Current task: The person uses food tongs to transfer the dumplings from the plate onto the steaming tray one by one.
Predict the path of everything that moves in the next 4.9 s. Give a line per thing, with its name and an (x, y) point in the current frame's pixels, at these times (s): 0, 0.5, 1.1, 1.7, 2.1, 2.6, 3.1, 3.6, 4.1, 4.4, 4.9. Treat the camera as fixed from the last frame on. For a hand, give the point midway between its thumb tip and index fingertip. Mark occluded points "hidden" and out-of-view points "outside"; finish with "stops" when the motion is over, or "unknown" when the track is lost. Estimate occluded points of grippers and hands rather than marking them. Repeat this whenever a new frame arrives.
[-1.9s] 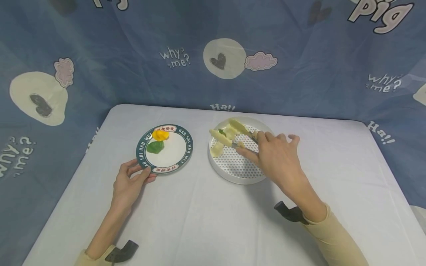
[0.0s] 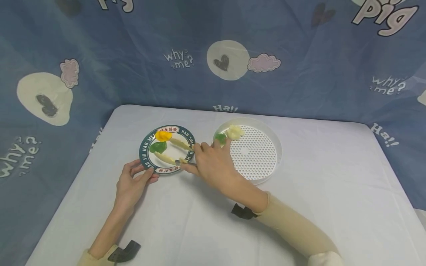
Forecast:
metal food tongs with pale yellow tips: (184, 155) (179, 156) (176, 155) (179, 155) (182, 154) (190, 150) (204, 144) (223, 140) (239, 138) (251, 137) (256, 137)
green dumpling: (158, 147) (158, 147) (158, 148) (162, 145) (164, 145) (173, 139) (187, 133) (206, 129) (222, 125) (234, 122) (239, 122)
right hand: (184, 159) (179, 160) (175, 158) (177, 157) (179, 157) (191, 155) (203, 149) (222, 147) (239, 145) (250, 144) (257, 145)

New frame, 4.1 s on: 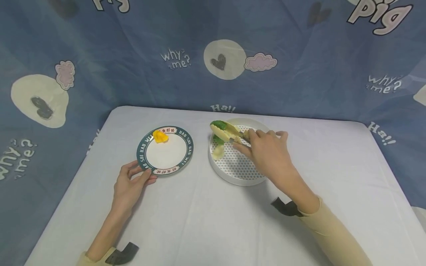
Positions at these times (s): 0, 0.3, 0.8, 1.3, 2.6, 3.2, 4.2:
metal food tongs with pale yellow tips: (237, 138) (249, 136) (253, 137) (252, 138) (200, 145) (188, 142) (175, 145)
green dumpling: (219, 125) (232, 122) (236, 122) (232, 147) hidden (238, 161) (238, 161)
right hand: (236, 145) (248, 144) (254, 145) (250, 144) (199, 147) (186, 145) (174, 148)

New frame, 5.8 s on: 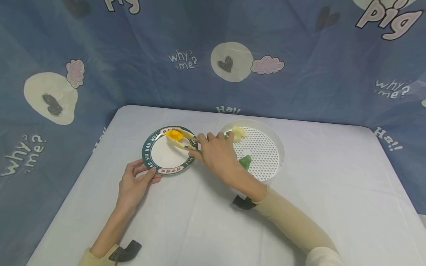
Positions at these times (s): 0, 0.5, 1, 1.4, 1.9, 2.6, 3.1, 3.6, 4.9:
metal food tongs with pale yellow tips: (191, 144) (203, 141) (216, 139) (231, 138) (253, 137) (268, 142) (268, 145) (252, 146) (199, 160)
orange-yellow dumpling: (175, 134) (186, 131) (200, 127) (216, 126) (237, 124) (251, 128) (258, 145) (265, 146) (265, 146)
right hand: (189, 147) (200, 145) (214, 142) (231, 143) (252, 144) (268, 151) (267, 150) (251, 150) (198, 165)

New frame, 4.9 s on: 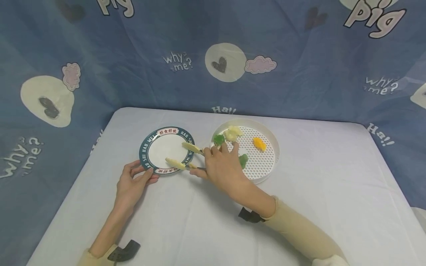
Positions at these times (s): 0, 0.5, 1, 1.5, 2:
metal food tongs with pale yellow tips: (195, 160) (194, 167) (198, 173) stops
right hand: (195, 164) (195, 174) (197, 176) stops

